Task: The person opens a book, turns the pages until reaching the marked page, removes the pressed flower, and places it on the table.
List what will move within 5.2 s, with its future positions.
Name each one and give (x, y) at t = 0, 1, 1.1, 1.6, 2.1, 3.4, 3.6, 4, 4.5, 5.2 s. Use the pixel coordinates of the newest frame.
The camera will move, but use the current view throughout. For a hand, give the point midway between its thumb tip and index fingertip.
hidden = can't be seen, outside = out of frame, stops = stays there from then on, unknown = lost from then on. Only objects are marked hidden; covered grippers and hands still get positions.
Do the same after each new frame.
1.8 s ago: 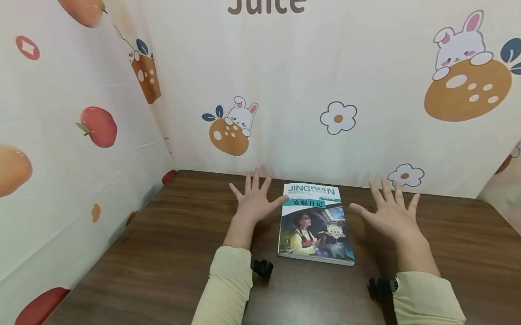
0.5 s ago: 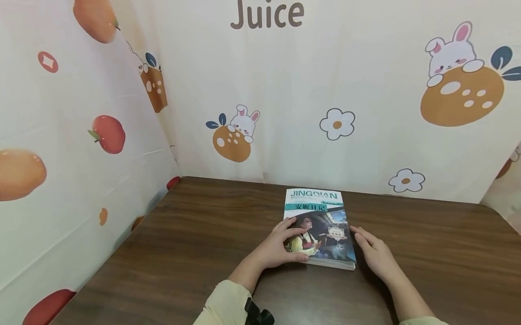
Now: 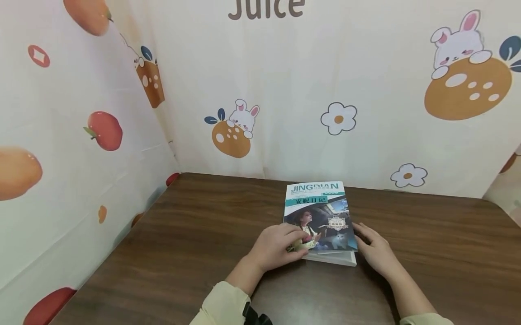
paperback book with teal illustrated cover: (318, 221) (303, 220) (299, 220) (293, 219) (291, 221) stops
left hand: (309, 248) (260, 221) (255, 218) (229, 209) (242, 226) (322, 246) (321, 246) (318, 245) (304, 224) (257, 204)
right hand: (353, 231) (346, 235) (346, 235) (346, 235) (346, 236) (344, 241) (344, 239) (349, 234) (345, 239) (345, 240)

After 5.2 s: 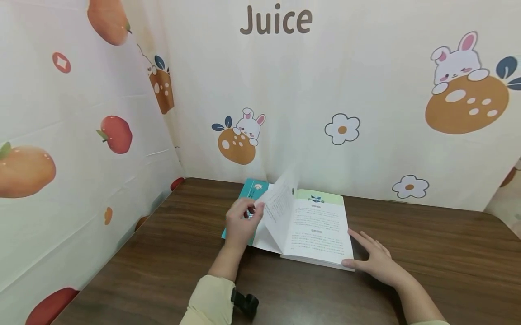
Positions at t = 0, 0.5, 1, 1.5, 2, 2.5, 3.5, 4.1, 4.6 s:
left hand: (262, 209) (235, 225) (228, 245) (277, 223) (316, 253) (314, 254) (299, 231) (252, 212) (232, 224)

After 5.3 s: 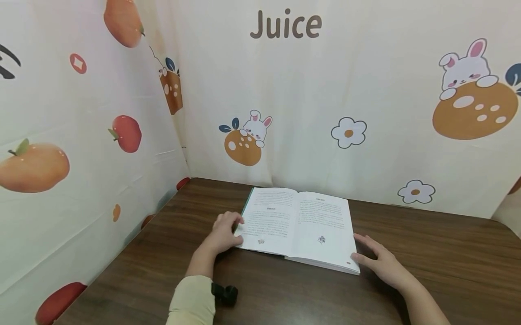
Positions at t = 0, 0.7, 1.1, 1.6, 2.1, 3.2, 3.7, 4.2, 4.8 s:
left hand: (244, 233) (310, 244) (311, 246) (315, 254) (312, 249) (259, 211) (240, 224) (235, 237) (260, 228)

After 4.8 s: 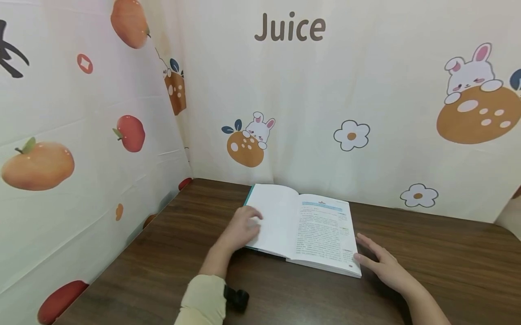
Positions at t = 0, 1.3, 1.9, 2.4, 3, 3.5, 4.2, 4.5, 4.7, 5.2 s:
left hand: (262, 229) (320, 259) (321, 259) (321, 258) (319, 256) (317, 252) (309, 239) (304, 233) (301, 232) (291, 226)

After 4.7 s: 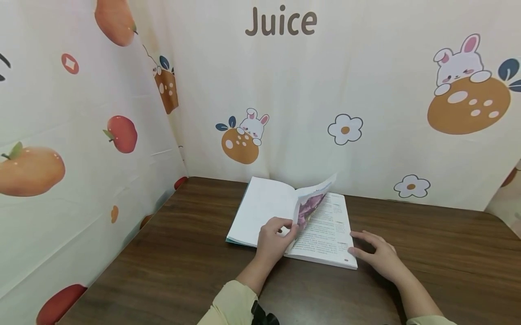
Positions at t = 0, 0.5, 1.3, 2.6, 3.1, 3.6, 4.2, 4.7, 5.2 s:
left hand: (297, 227) (288, 222) (257, 210) (236, 225) (233, 234) (234, 239) (236, 240) (294, 235) (319, 251)

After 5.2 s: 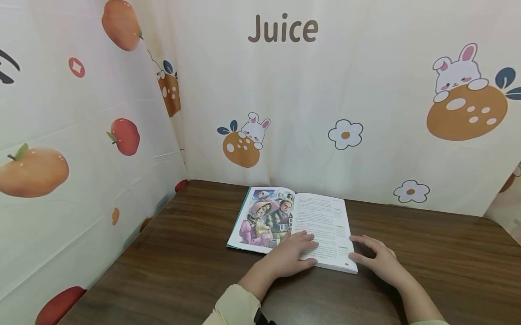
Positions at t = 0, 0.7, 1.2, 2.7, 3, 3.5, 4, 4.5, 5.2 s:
left hand: (319, 255) (321, 258) (318, 253) (306, 230) (301, 225) (284, 215) (267, 212) (249, 218) (234, 233)

